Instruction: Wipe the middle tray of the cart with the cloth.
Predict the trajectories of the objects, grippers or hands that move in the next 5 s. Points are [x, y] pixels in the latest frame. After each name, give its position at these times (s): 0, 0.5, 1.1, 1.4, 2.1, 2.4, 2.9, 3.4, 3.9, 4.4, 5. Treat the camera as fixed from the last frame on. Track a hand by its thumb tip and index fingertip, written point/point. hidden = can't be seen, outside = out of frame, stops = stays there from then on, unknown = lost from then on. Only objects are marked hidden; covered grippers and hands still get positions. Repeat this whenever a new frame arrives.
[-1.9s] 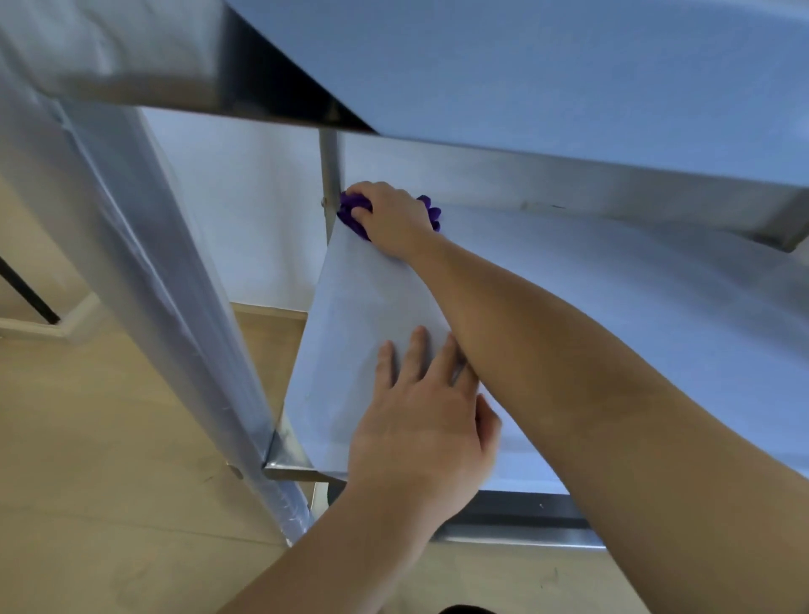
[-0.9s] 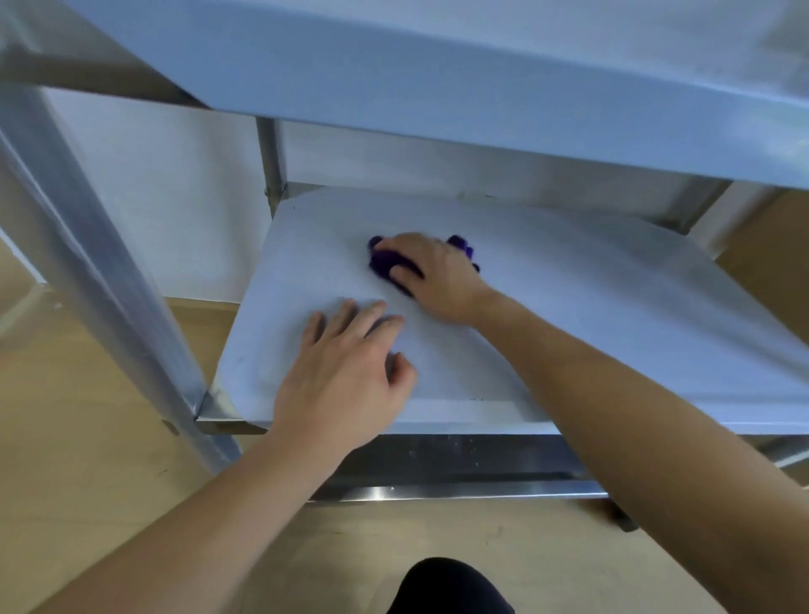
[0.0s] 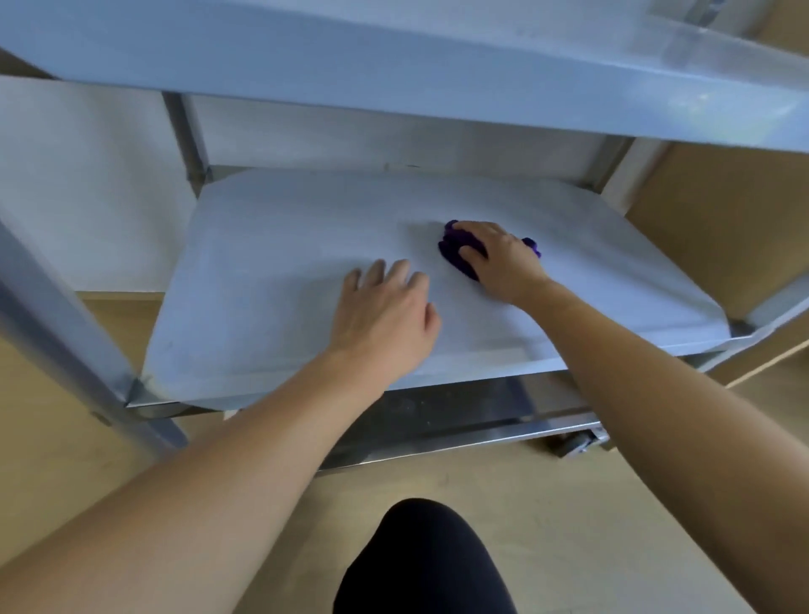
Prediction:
purple cloth: [460, 247] [543, 265] [562, 294] [624, 257] [572, 199] [527, 180] [443, 220] [464, 253] [535, 273] [326, 305] [455, 258]
left hand: [427, 301]/[413, 285] [479, 312]/[477, 301] [478, 312]/[476, 301] [481, 315]/[483, 298] [477, 320]/[479, 303] [481, 319]/[482, 305] [480, 321]/[481, 303] [481, 316]/[475, 307] [435, 318]/[428, 323] [290, 349]/[294, 331] [300, 341]/[302, 328]
right hand: [465, 246]/[458, 225] [546, 269]/[541, 247] [571, 301]/[560, 273] [624, 258]/[621, 241] [575, 200]/[568, 197] [527, 186]/[523, 187] [451, 227]/[434, 205] [473, 261]/[458, 235] [543, 276]/[534, 250] [340, 312]/[319, 281] [462, 263]/[453, 239]

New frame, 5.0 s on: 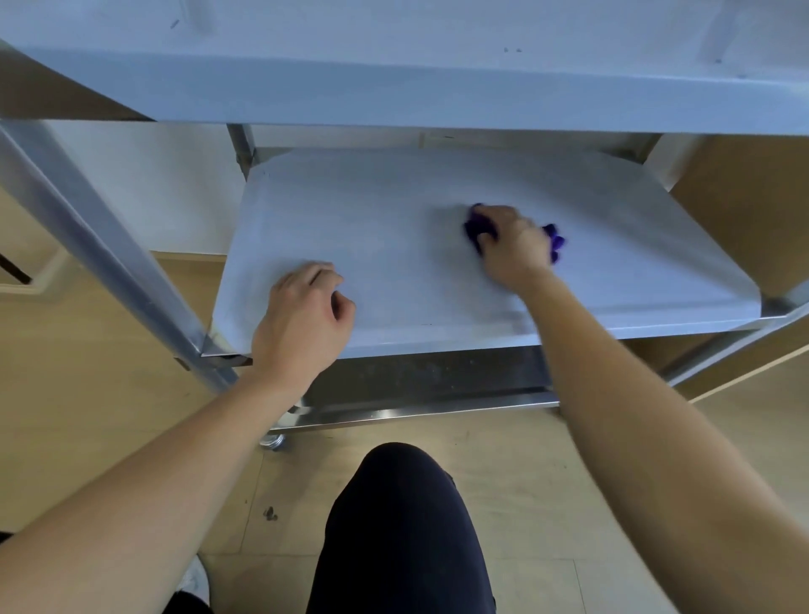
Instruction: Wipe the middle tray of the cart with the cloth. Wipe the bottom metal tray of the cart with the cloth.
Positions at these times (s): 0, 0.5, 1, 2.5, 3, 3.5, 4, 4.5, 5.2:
purple cloth: [479, 229] [319, 224] [248, 282] [278, 385] [275, 369] [276, 364] [313, 378] [337, 367] [376, 380]
left hand: [333, 297]/[336, 286] [247, 329]/[252, 314] [217, 348]/[232, 322] [273, 445]/[278, 416] [271, 451]/[276, 423] [273, 449]/[276, 426] [297, 438]/[300, 429] [319, 447]/[327, 421] [367, 450]/[372, 422]
right hand: [485, 233]/[479, 211] [329, 226]/[312, 208] [245, 297]/[245, 252] [282, 395]/[272, 369] [283, 377]/[271, 354] [287, 371]/[277, 345] [329, 385]/[315, 361] [347, 377]/[342, 349] [391, 390]/[380, 363]

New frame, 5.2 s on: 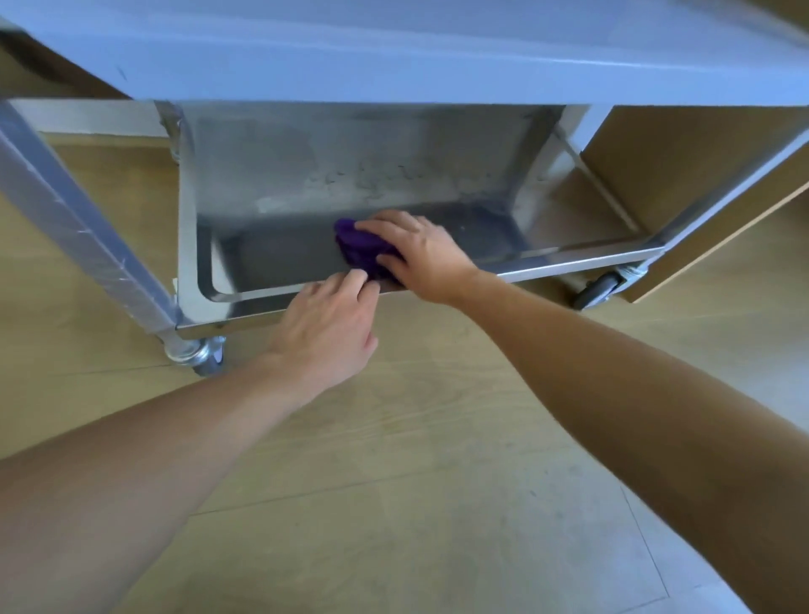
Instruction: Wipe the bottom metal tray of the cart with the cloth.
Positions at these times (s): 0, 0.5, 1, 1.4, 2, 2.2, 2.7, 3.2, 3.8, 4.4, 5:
purple cloth: [363, 247] [409, 235] [495, 219] [607, 213] [598, 200] [531, 182] [586, 185] [540, 187] [493, 193] [453, 193] [437, 178]
left hand: [367, 331]/[367, 297] [405, 328]/[408, 288] [448, 303]/[452, 269] [472, 300]/[480, 264] [453, 250]/[462, 247] [445, 258]/[455, 259] [445, 256]/[460, 253] [444, 256]/[455, 254] [346, 263]/[348, 267] [269, 278]/[275, 269] [263, 283]/[272, 260]
right hand: [386, 257]/[365, 222] [429, 250]/[413, 212] [509, 231]/[506, 195] [617, 224]/[625, 197] [609, 208]/[613, 182] [539, 193]/[538, 162] [589, 194]/[595, 173] [549, 195]/[553, 164] [497, 211]/[510, 183] [458, 208]/[468, 176] [441, 193]/[452, 163]

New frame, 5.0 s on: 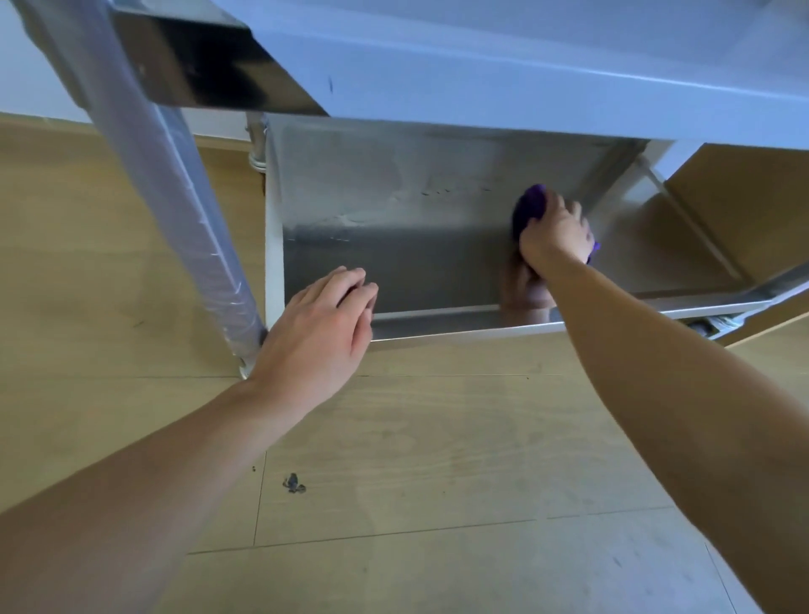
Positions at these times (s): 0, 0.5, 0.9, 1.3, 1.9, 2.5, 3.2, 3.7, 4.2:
purple cloth: [528, 210] [427, 207] [359, 221] [476, 207] [379, 236] [341, 227] [362, 262] [374, 260] [318, 279]
left hand: [360, 311]/[366, 286] [355, 315]/[360, 289] [357, 318]/[361, 292] [360, 316]/[365, 288] [300, 361]/[330, 319] [304, 380]/[318, 327] [287, 356]/[330, 308] [281, 401]/[299, 343] [279, 413]/[300, 340]
right hand: [533, 226]/[546, 195] [440, 213]/[429, 179] [379, 231]/[364, 195] [484, 221]/[491, 187] [398, 251]/[388, 210] [362, 244]/[348, 205] [393, 275]/[368, 237] [403, 277]/[381, 238] [352, 298]/[324, 257]

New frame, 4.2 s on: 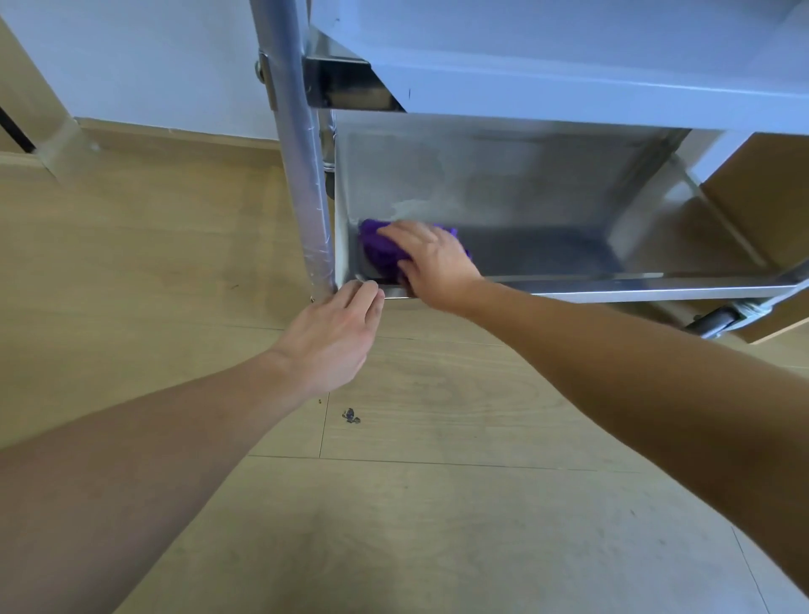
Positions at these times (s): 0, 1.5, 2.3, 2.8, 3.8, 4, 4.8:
purple cloth: [380, 246] [381, 238] [439, 260] [495, 241] [676, 257] [720, 260] [649, 195]
left hand: [351, 339]/[367, 288] [366, 331]/[376, 287] [433, 330]/[436, 295] [431, 325]/[433, 296] [592, 326]/[593, 288] [612, 320]/[617, 284] [634, 277]/[647, 270]
right hand: [406, 262]/[386, 229] [404, 251]/[387, 218] [468, 274]/[450, 243] [508, 254]/[506, 220] [691, 267]/[694, 239] [739, 263]/[743, 238] [655, 195]/[655, 175]

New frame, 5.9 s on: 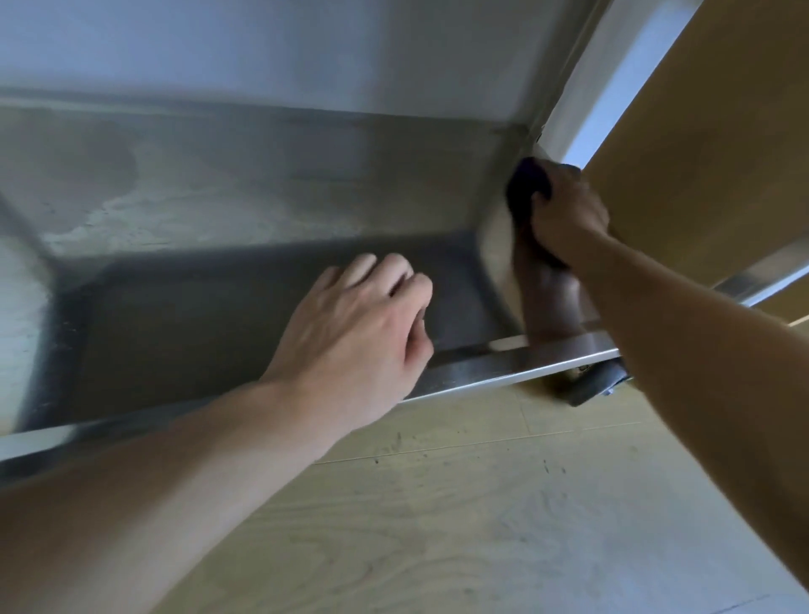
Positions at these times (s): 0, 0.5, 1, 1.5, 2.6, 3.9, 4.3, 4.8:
purple cloth: [527, 190] [390, 154] [440, 147] [496, 148] [449, 206] [368, 163] [81, 141] [297, 134]
left hand: [417, 318]/[416, 312] [418, 324]/[434, 297] [428, 322]/[443, 292] [432, 327]/[446, 295] [346, 345]/[358, 337] [46, 371]/[98, 361] [53, 370]/[98, 356] [73, 369]/[111, 347]
right hand: [539, 193]/[538, 160] [403, 164]/[391, 126] [451, 153]/[444, 124] [508, 147]/[514, 139] [462, 209]/[462, 168] [372, 171]/[386, 142] [121, 153]/[80, 107] [302, 136]/[310, 122]

